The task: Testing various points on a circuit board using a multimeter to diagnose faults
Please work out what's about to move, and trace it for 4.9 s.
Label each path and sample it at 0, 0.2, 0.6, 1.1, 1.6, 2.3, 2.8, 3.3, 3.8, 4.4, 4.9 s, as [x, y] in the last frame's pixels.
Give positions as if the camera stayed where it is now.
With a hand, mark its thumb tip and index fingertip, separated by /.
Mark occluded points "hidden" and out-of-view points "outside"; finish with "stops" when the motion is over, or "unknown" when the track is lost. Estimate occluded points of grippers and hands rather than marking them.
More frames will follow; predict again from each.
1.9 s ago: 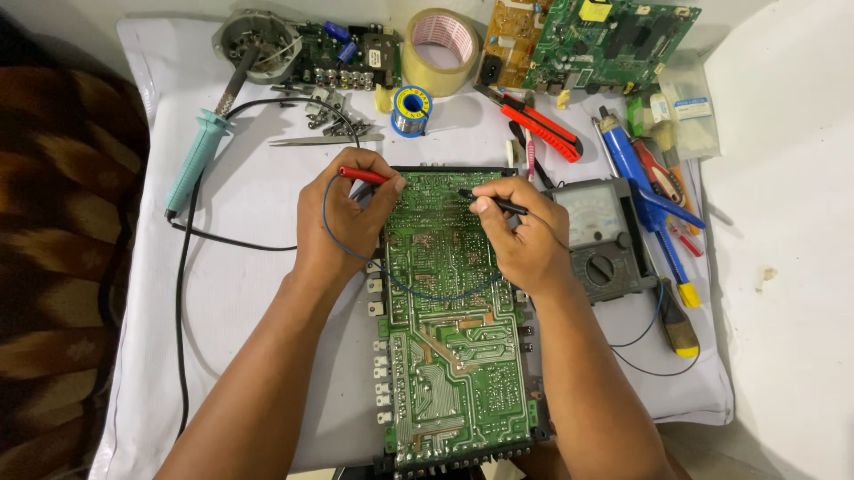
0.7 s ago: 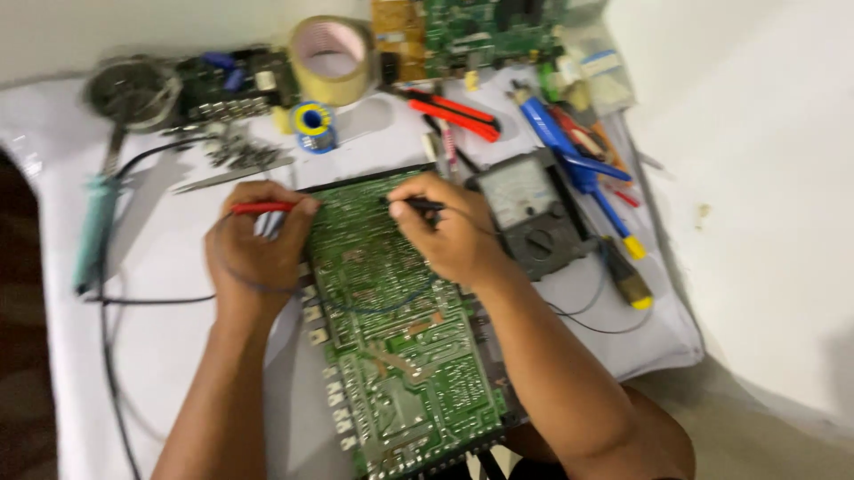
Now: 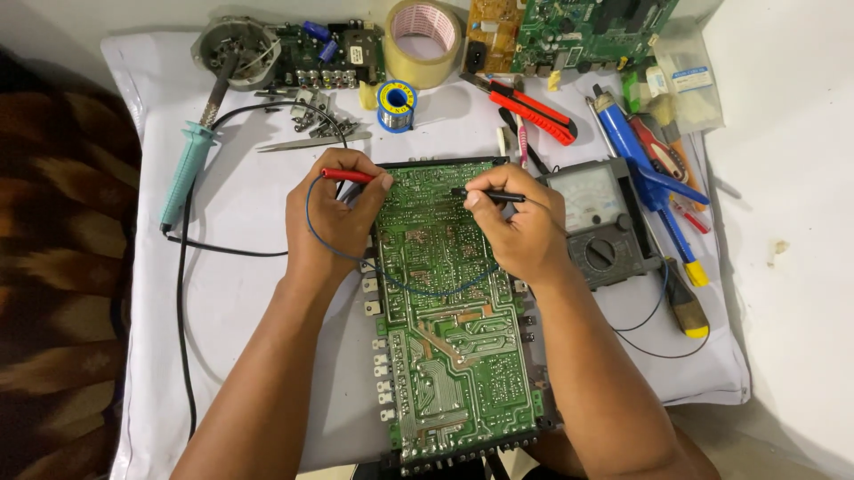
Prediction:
black multimeter probe: [492, 196] [491, 196] [490, 197] [493, 196] [492, 197] [490, 195] [490, 194] [490, 194] [485, 197] [466, 202] [467, 201]
right hand: [473, 191]/[469, 190] [469, 192]/[467, 190] [469, 191]/[467, 185] [473, 196]/[472, 196] [471, 197]/[470, 197] [471, 191]/[470, 189] [471, 192]/[468, 188] [470, 191]/[467, 188] [465, 193]/[462, 189] [453, 199]/[444, 190] [452, 198]/[442, 189]

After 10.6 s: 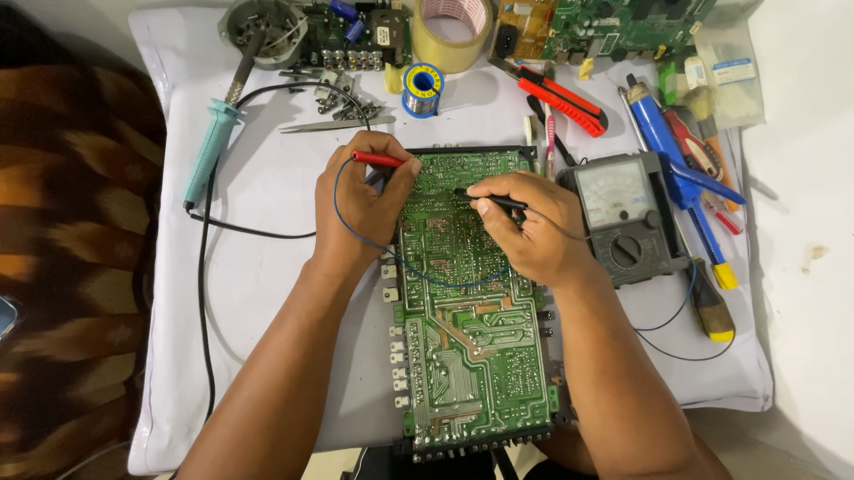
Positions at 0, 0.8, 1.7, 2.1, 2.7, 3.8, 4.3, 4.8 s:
black multimeter probe: [494, 199] [500, 208] stops
right hand: [479, 193]/[470, 192] [481, 200]/[475, 203] [485, 200]/[478, 202] [488, 203]/[482, 207] [490, 203]/[482, 207] [487, 204]/[480, 212] stops

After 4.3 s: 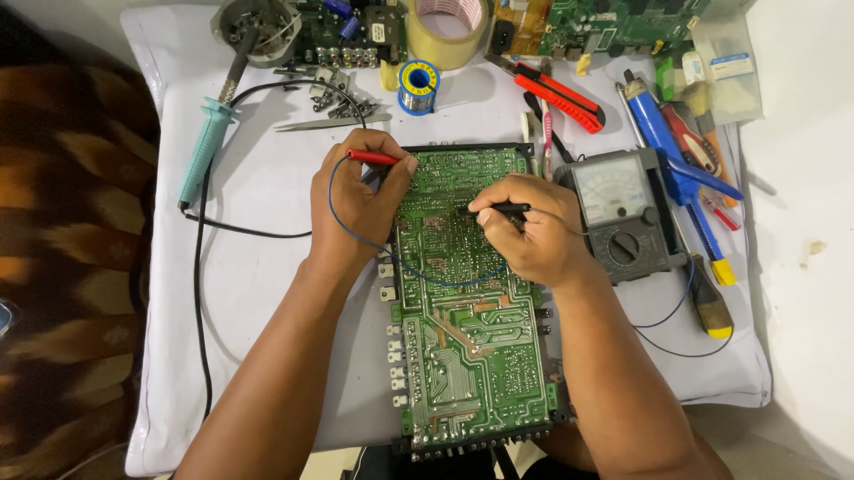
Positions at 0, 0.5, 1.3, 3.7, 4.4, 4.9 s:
red multimeter probe: [376, 159] [377, 158] [378, 159] hidden [368, 134] [385, 152]
black multimeter probe: [500, 208] [502, 210] [503, 215] [561, 210] [664, 306] [641, 338]
left hand: [411, 162]/[398, 157] [410, 162]/[398, 158] [411, 163]/[397, 157] [404, 161]/[379, 184] [394, 151]/[387, 139] [412, 162]/[407, 156]
right hand: [482, 201]/[474, 209] [482, 206]/[474, 211] [479, 212]/[474, 217] [536, 210]/[531, 202] [641, 305]/[653, 307] [624, 323]/[634, 333]

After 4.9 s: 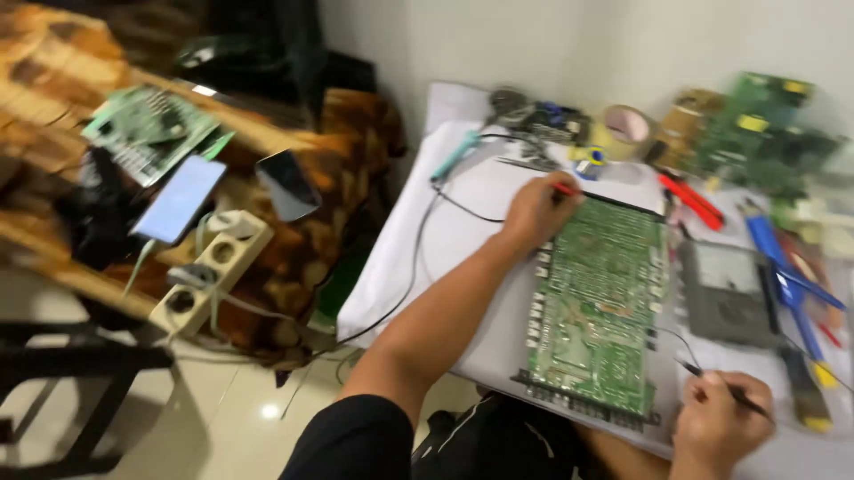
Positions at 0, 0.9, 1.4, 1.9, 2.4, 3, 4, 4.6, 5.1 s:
red multimeter probe: [564, 189] [567, 188] [568, 189] [595, 207] [611, 281] stops
black multimeter probe: [727, 391] [711, 387] [669, 433] [671, 416] [639, 371] [633, 360] stops
left hand: [581, 200]/[578, 196] [585, 200]/[582, 198] [583, 200]/[579, 195] [611, 222]/[607, 217] [610, 317]/[612, 304] [606, 309]/[608, 296] [603, 306]/[610, 295] [604, 308]/[608, 295] [608, 315]/[610, 302]
right hand: [712, 375]/[721, 385] [691, 371]/[695, 367] [648, 411]/[647, 406] [653, 395]/[653, 388] [623, 359]/[620, 350] [620, 349]/[619, 340] stops

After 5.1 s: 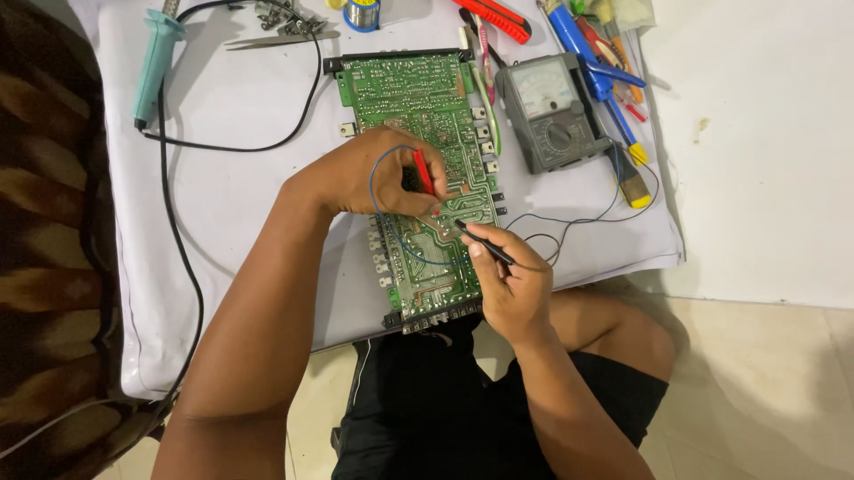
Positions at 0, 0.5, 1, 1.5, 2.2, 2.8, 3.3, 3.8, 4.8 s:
black multimeter probe: [486, 244] [483, 243] [482, 241] [483, 243] [483, 243] [485, 243] [505, 247] [505, 246] [496, 244]
left hand: [439, 217]/[437, 197] [441, 219]/[437, 203] [440, 220]/[438, 204] [442, 220]/[439, 201] [441, 220]/[438, 201] [443, 221]/[438, 201] [443, 208]/[441, 196] [448, 206]/[449, 191] [454, 198]/[454, 186]
right hand: [471, 243]/[462, 229] [471, 240]/[461, 224] [471, 240]/[462, 224] [472, 239]/[463, 225] [471, 239]/[462, 225] [473, 241]/[463, 227] [489, 239]/[485, 231] [490, 239]/[485, 232] [482, 238]/[477, 229]

